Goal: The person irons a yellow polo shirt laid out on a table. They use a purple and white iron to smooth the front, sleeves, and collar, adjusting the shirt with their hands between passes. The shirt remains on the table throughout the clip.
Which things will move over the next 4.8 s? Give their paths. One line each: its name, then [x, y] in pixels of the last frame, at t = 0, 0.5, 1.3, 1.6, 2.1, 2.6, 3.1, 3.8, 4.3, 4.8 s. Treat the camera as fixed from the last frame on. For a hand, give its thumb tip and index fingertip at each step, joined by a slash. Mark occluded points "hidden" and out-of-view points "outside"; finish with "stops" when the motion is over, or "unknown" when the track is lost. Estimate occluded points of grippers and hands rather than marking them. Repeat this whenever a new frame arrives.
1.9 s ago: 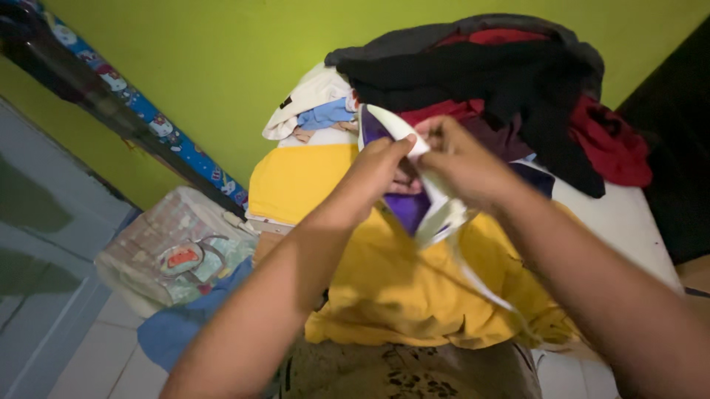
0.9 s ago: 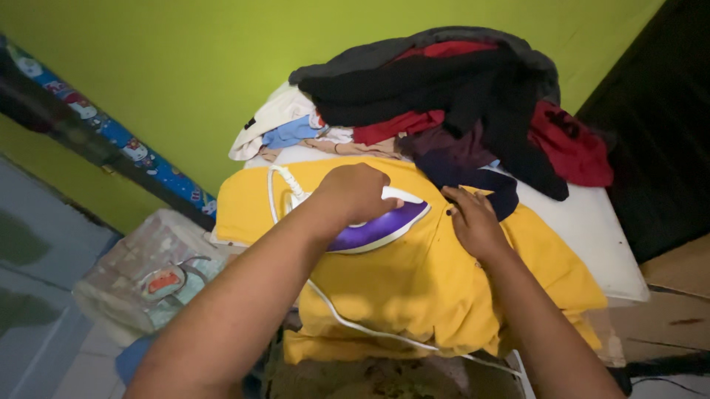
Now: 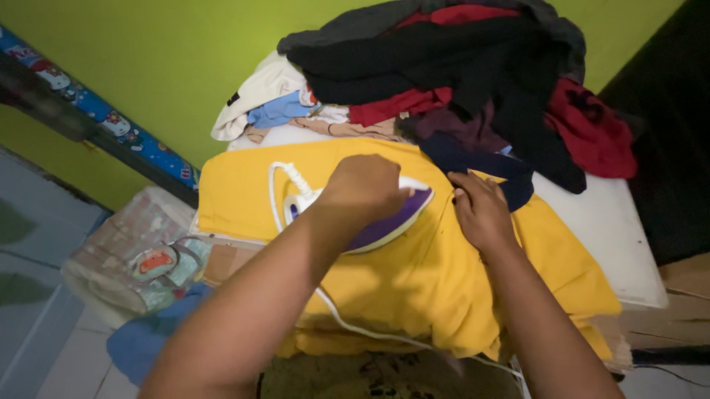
purple and white iron: [362, 212] [368, 206] [345, 196] [350, 189] [362, 212] [352, 201] [363, 190] [364, 181] [342, 208] [333, 216]
left hand: [409, 195]/[387, 187] [414, 193]/[393, 184] [388, 166]/[365, 159] [395, 168]/[376, 159] [403, 213]/[382, 199] [400, 184]/[375, 173] [408, 179]/[382, 167] [407, 153]/[385, 150] [378, 158]/[355, 167] [364, 164]/[342, 173]
right hand: [458, 189]/[454, 174] [446, 195]/[449, 177] [447, 198]/[453, 179] [451, 195]/[452, 180] [454, 193]/[453, 179] [451, 194]/[453, 179] [453, 191]/[458, 172] [445, 199]/[451, 176] stops

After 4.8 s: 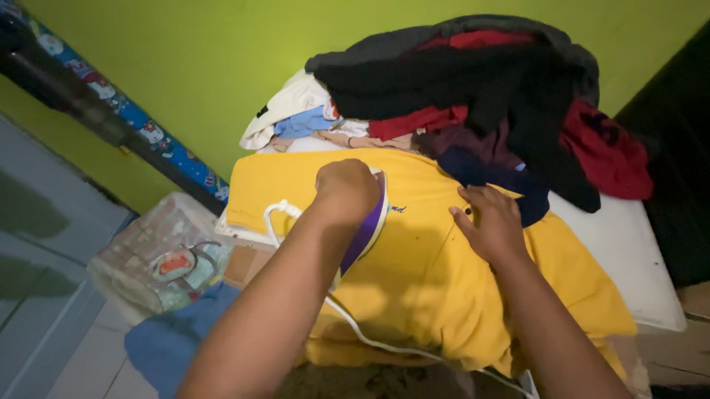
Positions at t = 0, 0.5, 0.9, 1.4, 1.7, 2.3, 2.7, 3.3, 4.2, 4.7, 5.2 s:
purple and white iron: [346, 222] [363, 198] [372, 219] [372, 223] [370, 205] [381, 201] [386, 198] [361, 193] [377, 193] [387, 221] [374, 228]
left hand: [378, 174]/[357, 182] [401, 168]/[383, 165] [406, 224]/[392, 204] [406, 232]/[396, 210] [416, 190]/[395, 178] [429, 193]/[406, 180] [434, 179]/[414, 170] [395, 151]/[379, 154] [425, 168]/[404, 161] [423, 228]/[410, 207] [413, 229]/[394, 211]
right hand: [454, 211]/[463, 190] [454, 211]/[464, 190] [462, 206]/[464, 191] [464, 204]/[463, 190] [466, 204]/[463, 191] [468, 201]/[464, 190] [467, 202]/[465, 190] [458, 209]/[465, 189] [477, 200]/[467, 191] stops

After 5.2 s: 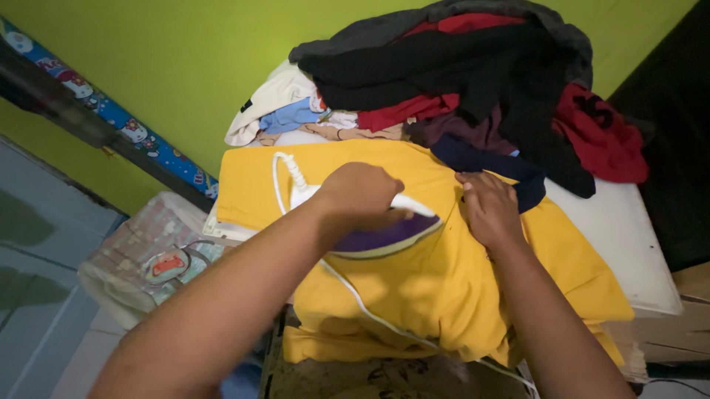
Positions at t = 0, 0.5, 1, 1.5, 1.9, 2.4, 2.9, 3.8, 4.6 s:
purple and white iron: [366, 219] [370, 200] [353, 227] [368, 202] [379, 182] [352, 184] [363, 214] [341, 223] [390, 196]
left hand: [406, 218]/[387, 201] [413, 192]/[391, 177] [394, 223]/[375, 208] [413, 191]/[389, 179] [421, 150]/[402, 149] [390, 153]/[363, 151] [397, 226]/[388, 202] [386, 205]/[359, 198] [437, 183]/[413, 174]
right hand: [469, 185]/[459, 177] [467, 186]/[460, 175] [452, 200]/[462, 173] [452, 200]/[463, 174] [453, 203]/[463, 175] stops

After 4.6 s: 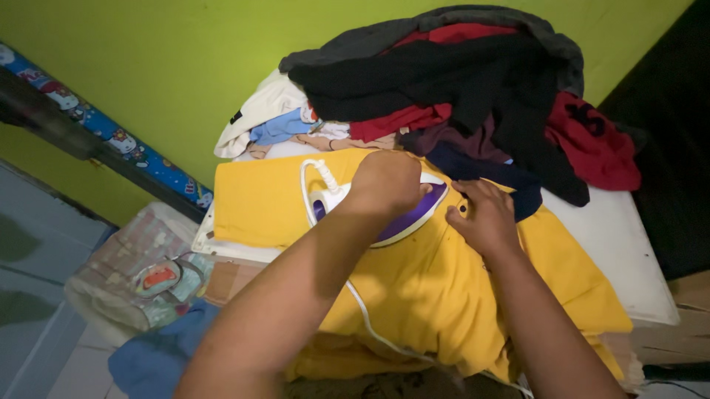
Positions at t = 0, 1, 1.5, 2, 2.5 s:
purple and white iron: [383, 206] [380, 205] [334, 195] [343, 193] [359, 194]
left hand: [430, 193]/[405, 184] [429, 181]/[405, 176] [366, 152]/[341, 155] [382, 162]/[359, 161] [399, 188]/[378, 172]

